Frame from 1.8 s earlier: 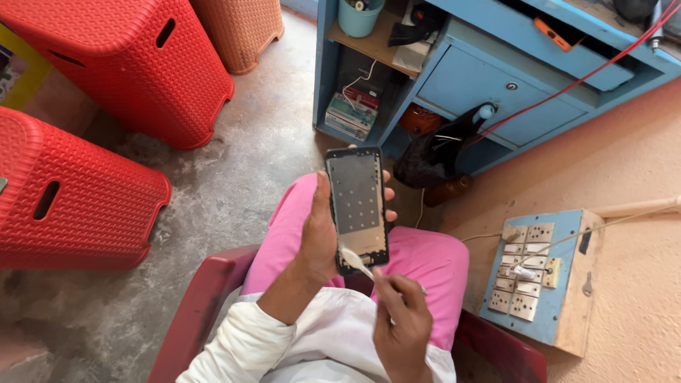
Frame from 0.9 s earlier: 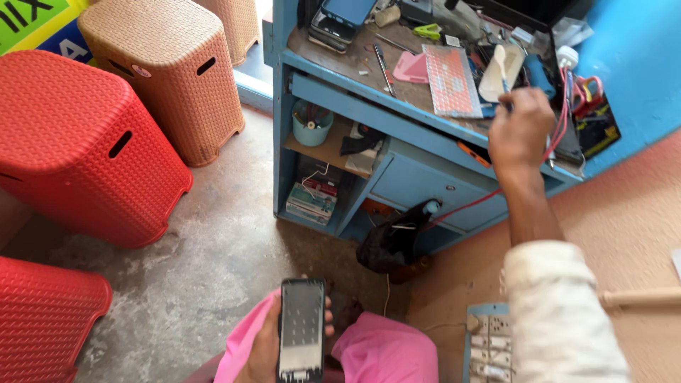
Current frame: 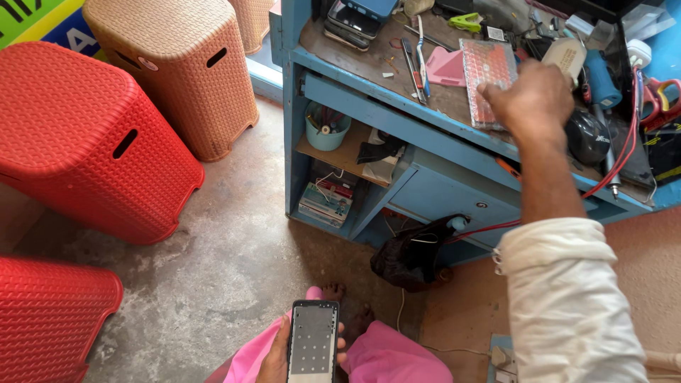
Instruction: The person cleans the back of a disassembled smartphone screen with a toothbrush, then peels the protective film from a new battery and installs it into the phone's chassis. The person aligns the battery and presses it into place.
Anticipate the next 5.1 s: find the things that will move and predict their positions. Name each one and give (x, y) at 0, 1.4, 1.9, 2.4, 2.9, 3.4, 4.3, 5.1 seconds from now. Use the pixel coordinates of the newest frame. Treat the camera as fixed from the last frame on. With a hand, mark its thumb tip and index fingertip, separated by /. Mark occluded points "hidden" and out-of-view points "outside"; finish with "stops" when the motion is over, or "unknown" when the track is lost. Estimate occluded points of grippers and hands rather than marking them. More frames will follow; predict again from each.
black phone chassis: (313, 343) outside outside outside stops
orange-backed replacement phone screen: (488, 81) (534, 255) outside outside outside (409, 374) outside outside
bubble wrap sleeve: (488, 81) (534, 255) outside outside (320, 343) (387, 48) hidden hidden
left hand: (283, 315)/(325, 309) (306, 365)/(307, 336) outside/(258, 338) outside (266, 309)/(258, 314) (350, 59)/(334, 47) outside/(377, 362) outside
right hand: (475, 90)/(513, 82) (560, 284)/(541, 249) outside outside outside/(378, 375) outside/(428, 364) outside outside

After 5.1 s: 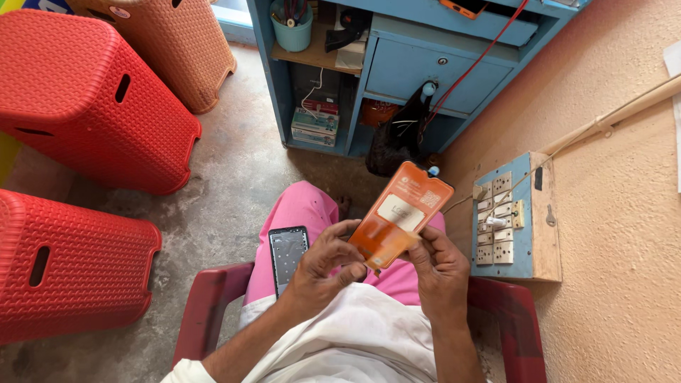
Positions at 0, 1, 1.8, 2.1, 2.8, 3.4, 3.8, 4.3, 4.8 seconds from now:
orange-backed replacement phone screen: (400, 216) (424, 237) (356, 331) (357, 315) (356, 303) (351, 309) (352, 314) (350, 324) (352, 325)
left hand: (360, 268)/(362, 262) (376, 236)/(379, 223) (357, 267)/(365, 265) (358, 255)/(363, 252) (353, 244)/(361, 243) (354, 249)/(360, 246) (356, 260)/(362, 253) (354, 273)/(362, 264) (353, 274)/(364, 267)
right hand: (411, 241)/(409, 225) (405, 250)/(411, 231) (375, 275)/(374, 261) (381, 268)/(384, 253) (379, 257)/(381, 247) (359, 254)/(357, 239) (360, 259)/(359, 245) (363, 270)/(367, 261) (363, 272)/(367, 267)

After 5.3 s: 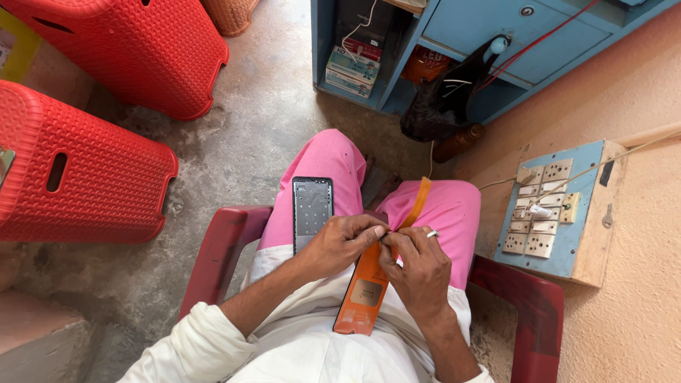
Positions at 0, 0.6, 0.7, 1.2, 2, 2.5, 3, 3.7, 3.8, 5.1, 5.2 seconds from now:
orange-backed replacement phone screen: (366, 286) (365, 282) (366, 282) (364, 285) (363, 290) (362, 283) (361, 283) (373, 274) (377, 264) (372, 241) (371, 240)
left hand: (380, 230)/(384, 231) (376, 225)/(380, 230) (375, 225)/(380, 228) (373, 224)/(378, 226) (370, 230)/(375, 235) (370, 225)/(373, 229) (368, 224)/(373, 234) (384, 243)/(387, 203) (388, 235)/(385, 187) (334, 264)/(365, 211) (334, 263)/(364, 211)
right hand: (386, 244)/(391, 237) (407, 260)/(411, 253) (392, 261)/(399, 247) (379, 237)/(381, 227) (396, 267)/(401, 258) (398, 267)/(400, 259) (417, 236)/(419, 229) (403, 260)/(403, 233) (397, 256)/(393, 232) (418, 237)/(409, 233) (417, 237)/(408, 233)

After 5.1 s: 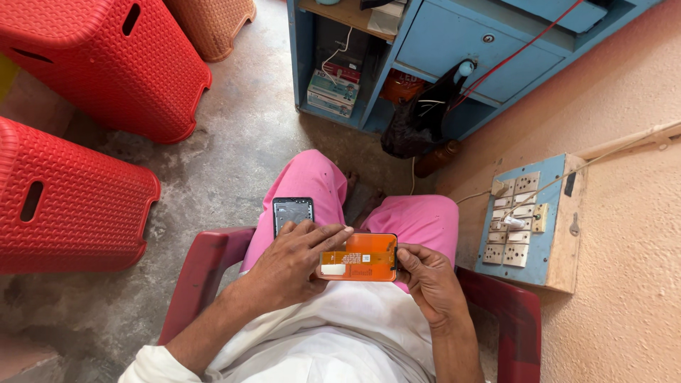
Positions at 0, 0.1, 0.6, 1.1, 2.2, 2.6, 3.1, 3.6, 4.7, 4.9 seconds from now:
left hand: (320, 282)/(349, 228) (320, 281)/(348, 229) (322, 284)/(344, 226) (324, 285)/(344, 228) (332, 286)/(341, 218) (331, 293)/(347, 225) (333, 289)/(341, 221) (332, 292)/(339, 223) (327, 287)/(339, 220) (327, 288)/(338, 220)
right hand: (404, 252)/(394, 248) (403, 252)/(393, 248) (399, 247)/(390, 247) (397, 246)/(388, 245) (394, 244)/(391, 240) (397, 241)/(393, 242) (417, 240)/(395, 241) (403, 238)/(390, 239) (400, 243)/(390, 240) (395, 242)/(390, 238)

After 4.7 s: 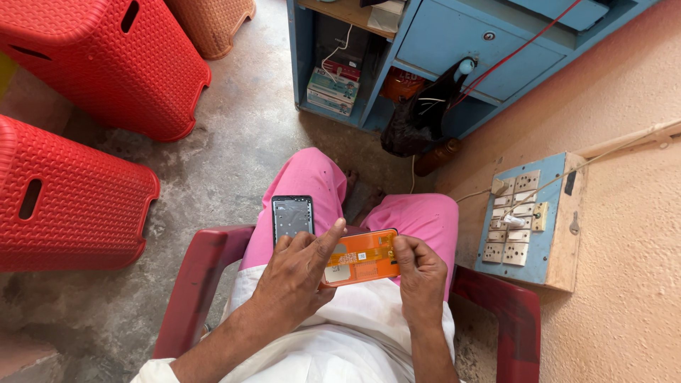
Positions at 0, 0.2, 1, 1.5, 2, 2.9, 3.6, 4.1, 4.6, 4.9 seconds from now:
black phone chassis: (293, 218) (293, 218) (293, 218) (293, 218) (293, 218) (293, 218) (293, 218) (293, 244) (287, 223) (276, 214)
orange-backed replacement phone screen: (360, 257) (358, 258) (352, 302) (352, 305) (351, 306) (358, 267) (413, 267) (434, 258) (399, 270) (413, 256)
left hand: (326, 286)/(338, 220) (327, 287)/(337, 219) (354, 262)/(361, 246) (357, 264)/(359, 252) (351, 271)/(356, 250) (348, 253)/(358, 236) (380, 260)/(386, 250) (297, 236)/(260, 201) (286, 215)/(293, 205) (275, 198)/(308, 177)
right hand: (400, 242)/(390, 239) (395, 241)/(389, 237) (379, 248)/(370, 241) (377, 249)/(367, 243) (375, 249)/(365, 245) (404, 239)/(387, 223) (378, 293)/(441, 249) (435, 260)/(446, 230) (388, 278)/(402, 246) (395, 282)/(418, 236)

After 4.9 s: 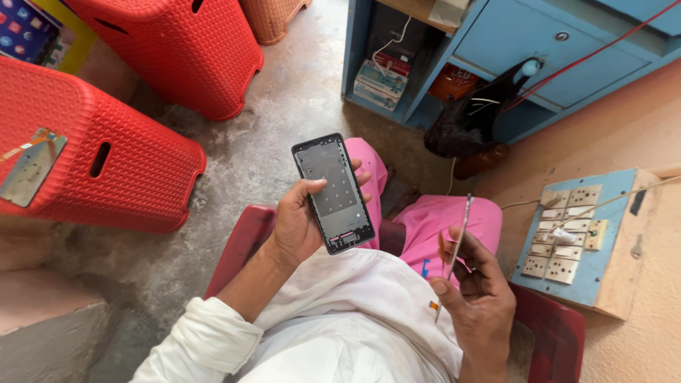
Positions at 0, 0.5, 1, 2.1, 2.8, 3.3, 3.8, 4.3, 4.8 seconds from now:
black phone chassis: (333, 194) (362, 186) (355, 172) (358, 182) (356, 197) (361, 197) (352, 193) (349, 197) (350, 207)
orange-backed replacement phone screen: (454, 255) (419, 242) (469, 244) (422, 254) (418, 244) (412, 242) (405, 248) (406, 246) (408, 240)
left hand: (322, 181)/(356, 164) (323, 143)/(375, 144) (306, 136)/(383, 138) (314, 167)/(392, 154) (334, 180)/(394, 163) (336, 173)/(393, 159) (323, 169)/(386, 155) (326, 171)/(390, 159) (342, 182)/(396, 167)
right hand: (433, 280)/(462, 236) (406, 264)/(428, 223) (456, 277)/(471, 232) (405, 291)/(433, 235) (401, 283)/(429, 226) (403, 278)/(419, 224) (395, 285)/(412, 230) (394, 284)/(418, 227) (396, 271)/(418, 217)

